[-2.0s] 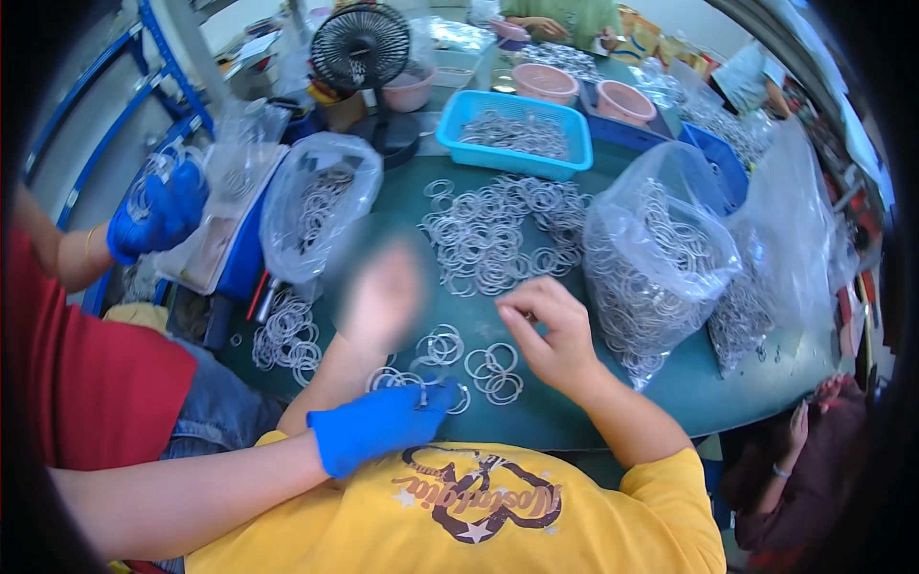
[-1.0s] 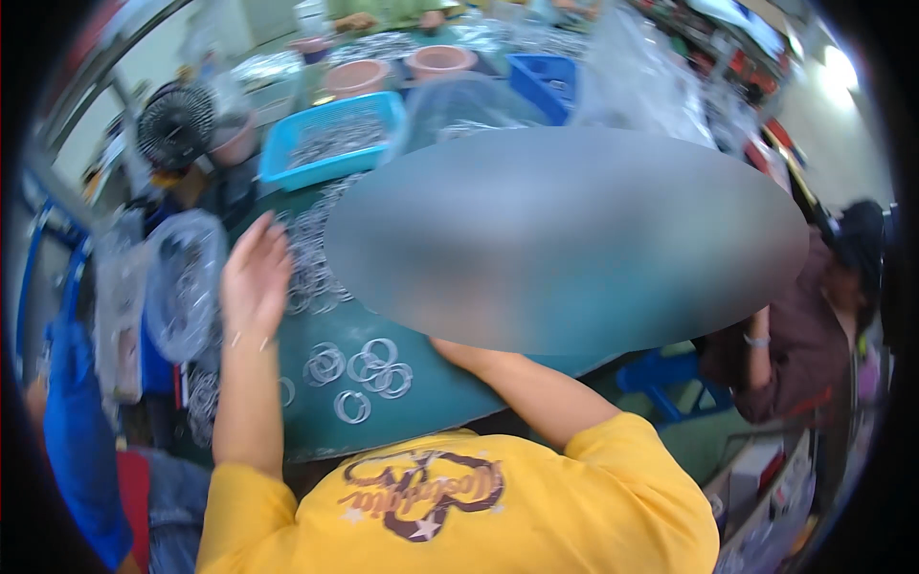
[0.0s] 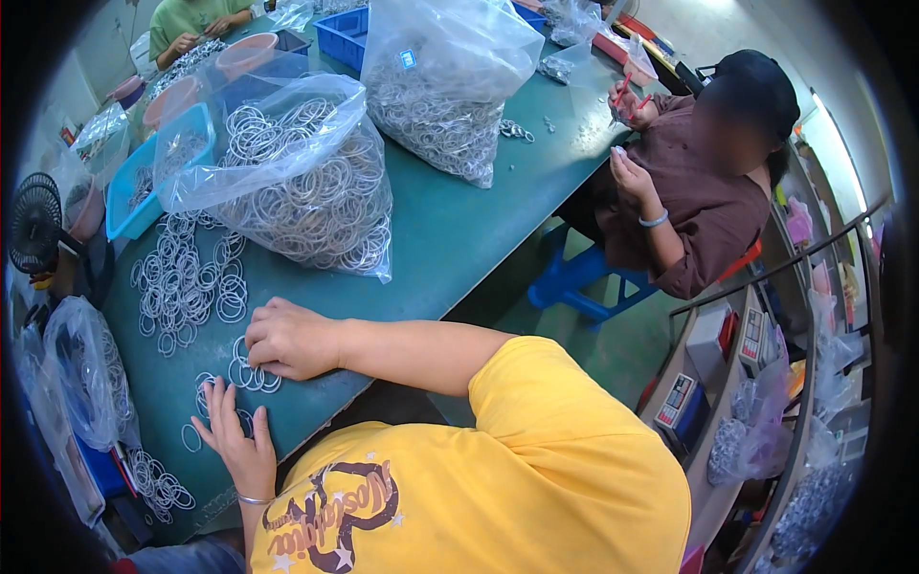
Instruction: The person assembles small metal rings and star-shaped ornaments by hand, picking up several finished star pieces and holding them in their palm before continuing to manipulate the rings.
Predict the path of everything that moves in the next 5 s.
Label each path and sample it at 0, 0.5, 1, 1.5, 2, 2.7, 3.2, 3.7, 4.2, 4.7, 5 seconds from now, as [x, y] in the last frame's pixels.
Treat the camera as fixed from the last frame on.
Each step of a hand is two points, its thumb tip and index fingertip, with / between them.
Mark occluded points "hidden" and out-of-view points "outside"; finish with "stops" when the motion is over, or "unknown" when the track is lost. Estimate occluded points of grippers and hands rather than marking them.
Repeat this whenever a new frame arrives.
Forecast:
nested silver ring set: [231, 304] [231, 304] [231, 304] [231, 304] [231, 304] [260, 348] [269, 347] [268, 355] hidden hidden hidden
nested silver ring set: hidden hidden hidden hidden hidden [226, 297] [226, 297] [226, 297] [226, 297] [241, 297] [244, 369]
left hand: [253, 413]/[228, 388] [256, 415]/[240, 394] [261, 414]/[239, 386] [234, 386]/[230, 377] [243, 383]/[236, 374] [240, 374]/[235, 368] [228, 367]/[219, 345] [250, 378]/[241, 360] [256, 377]/[253, 367] [246, 372]/[244, 358] [225, 363]/[233, 350]
right hand: [269, 374]/[260, 369] [267, 368]/[261, 361] [269, 345]/[261, 341] [267, 318]/[258, 308] [254, 315]/[250, 306] [262, 313]/[257, 321] [264, 336]/[255, 321] [262, 346]/[248, 339] [220, 249]/[195, 256] [252, 288]/[241, 276] [256, 354]/[237, 360]

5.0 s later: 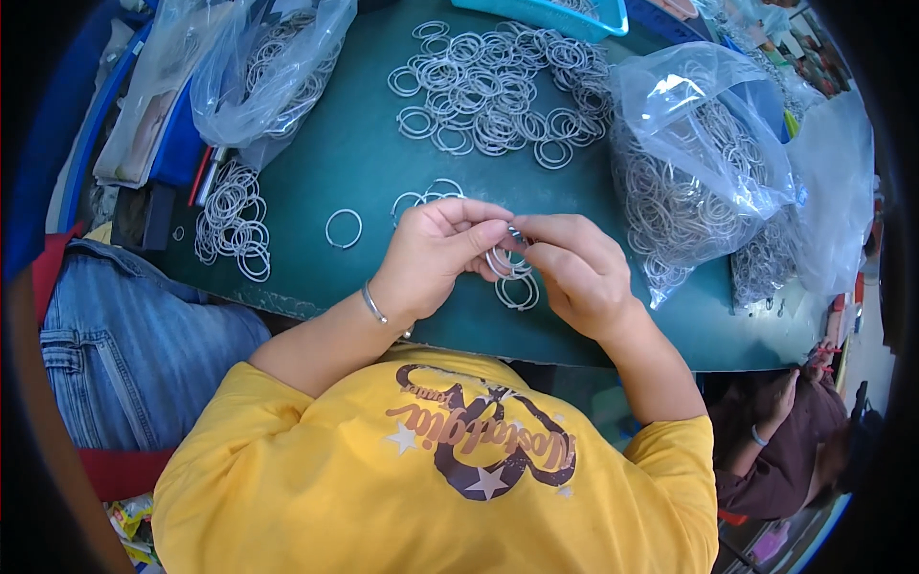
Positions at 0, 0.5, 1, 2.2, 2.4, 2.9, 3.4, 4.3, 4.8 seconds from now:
nested silver ring set: [510, 248] [529, 253] [538, 261] hidden hidden hidden hidden hidden hidden
nested silver ring set: hidden hidden hidden hidden [539, 176] [543, 197] hidden hidden hidden
left hand: [495, 221]/[507, 215] [506, 258]/[506, 245] [508, 262]/[500, 208] [443, 280]/[448, 255] [424, 286]/[425, 269] [500, 189]/[504, 171] [422, 189]/[423, 181] [467, 221]/[467, 205] [506, 209]/[508, 191]
right hand: [538, 251]/[530, 243] [553, 239]/[538, 245] [561, 241]/[541, 242] [564, 177]/[555, 149] [556, 171]/[553, 161] [577, 185]/[562, 186] [699, 186]/[700, 165] [630, 221]/[622, 200] [555, 199]/[543, 190]

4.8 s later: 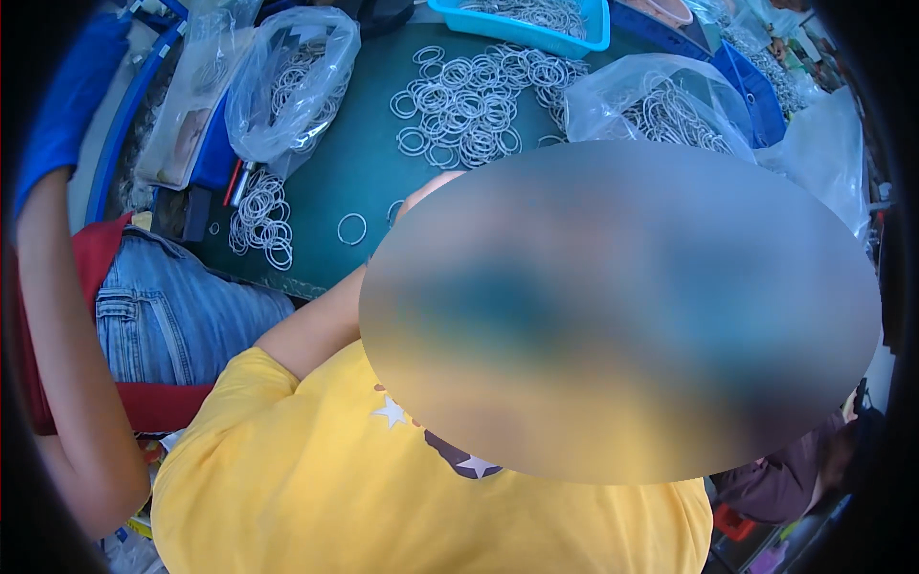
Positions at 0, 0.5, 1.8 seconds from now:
left hand: [479, 214]/[483, 199] [457, 208]/[463, 199] [491, 271]/[491, 257]
right hand: [521, 205]/[513, 197] [729, 113]/[731, 85] [522, 262]/[522, 251]

